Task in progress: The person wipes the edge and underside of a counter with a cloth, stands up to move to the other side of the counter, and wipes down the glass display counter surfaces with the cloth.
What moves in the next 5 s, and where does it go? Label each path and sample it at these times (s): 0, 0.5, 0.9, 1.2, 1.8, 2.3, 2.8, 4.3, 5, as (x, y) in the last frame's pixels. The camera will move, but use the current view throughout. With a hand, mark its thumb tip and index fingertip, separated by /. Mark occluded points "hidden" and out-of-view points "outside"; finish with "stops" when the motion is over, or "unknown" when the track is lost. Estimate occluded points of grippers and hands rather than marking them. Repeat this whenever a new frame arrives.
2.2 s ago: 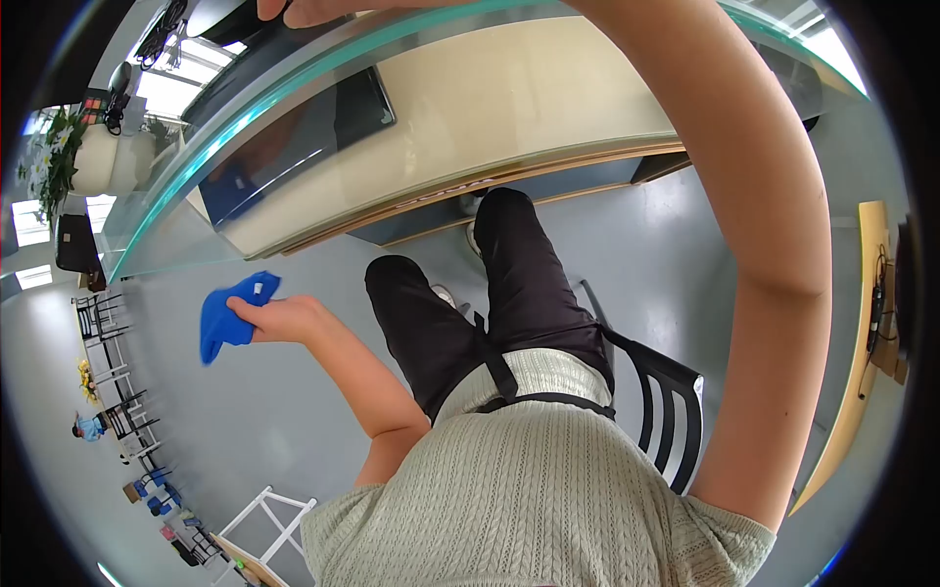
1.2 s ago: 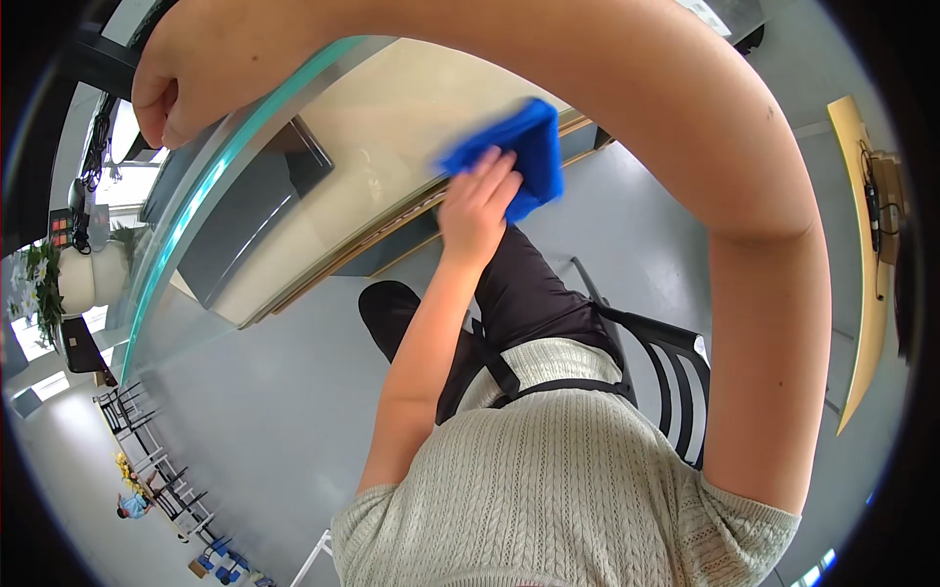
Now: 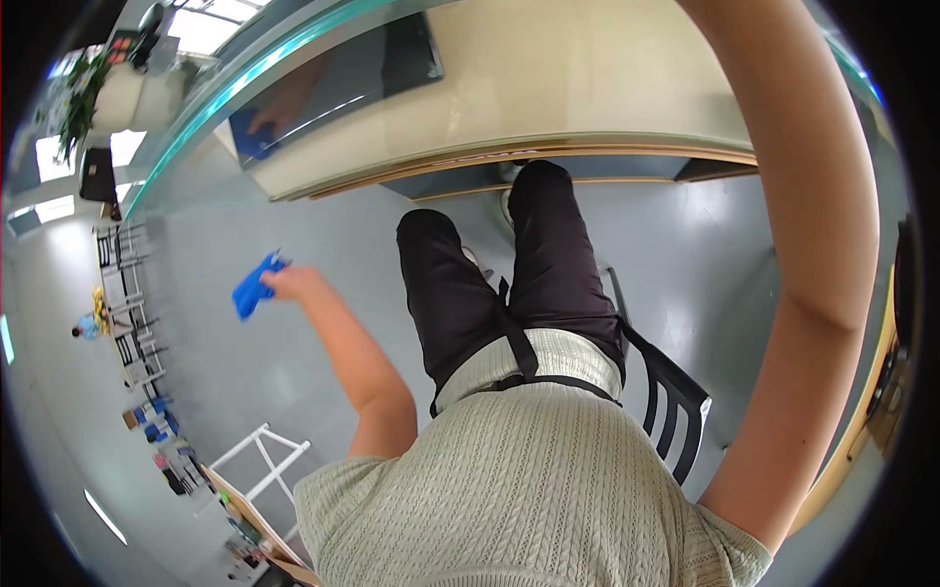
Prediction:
blue cloth: hidden (555, 191) (263, 275) (632, 307) (270, 256) (364, 196) (497, 200) (353, 231) (354, 229)

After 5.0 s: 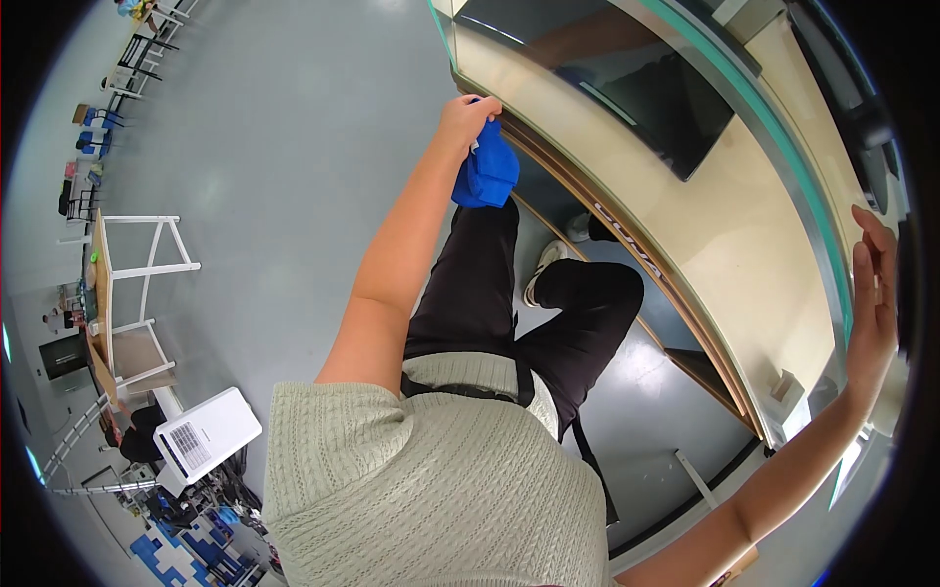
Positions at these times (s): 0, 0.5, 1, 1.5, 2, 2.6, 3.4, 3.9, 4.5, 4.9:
right hand: (859, 252)/(857, 218) (861, 250)/(858, 217) (855, 248)/(855, 212) (855, 248)/(857, 209) (853, 254)/(852, 215) (854, 253)/(852, 214) (850, 256)/(850, 221) (850, 252)/(850, 217) (855, 244)/(849, 210) (852, 218)/(847, 219)

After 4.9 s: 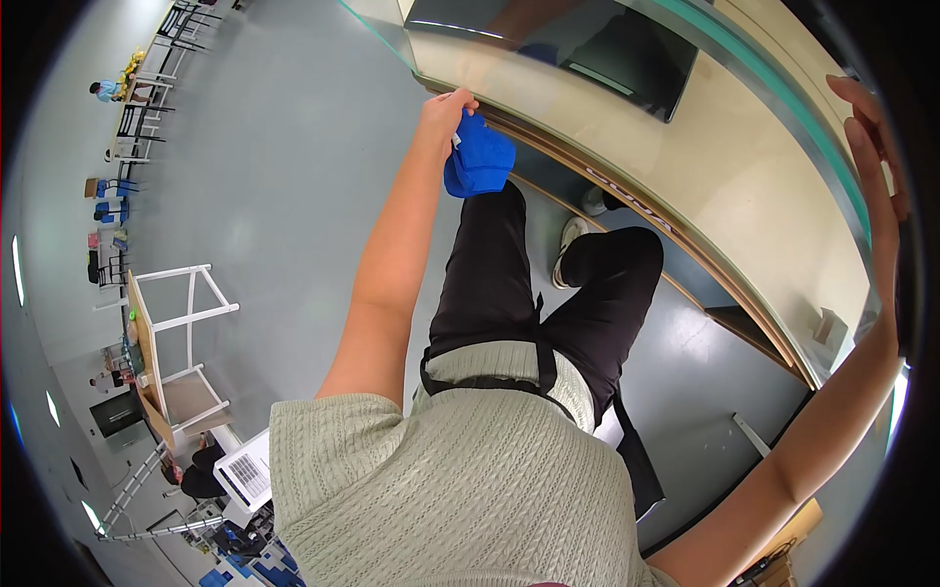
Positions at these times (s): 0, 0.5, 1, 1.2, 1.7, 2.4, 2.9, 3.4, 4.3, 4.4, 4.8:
blue cloth: (480, 157) (476, 153) (483, 156) (502, 166) (498, 163) (496, 159) (497, 164) (495, 157) (492, 158) (493, 162) (498, 165)
left hand: (470, 96)/(475, 104) (468, 96)/(471, 103) (469, 96)/(473, 106) (487, 103)/(493, 114) (483, 103)/(487, 112) (480, 99)/(486, 109) (483, 102)/(489, 112) (480, 100)/(486, 110) (477, 100)/(484, 108) (480, 100)/(486, 109) (487, 103)/(492, 111)
right hand: (845, 111)/(842, 115) (855, 137)/(841, 107) (849, 144)/(832, 104) (851, 148)/(832, 104) (852, 139)/(835, 99) stops

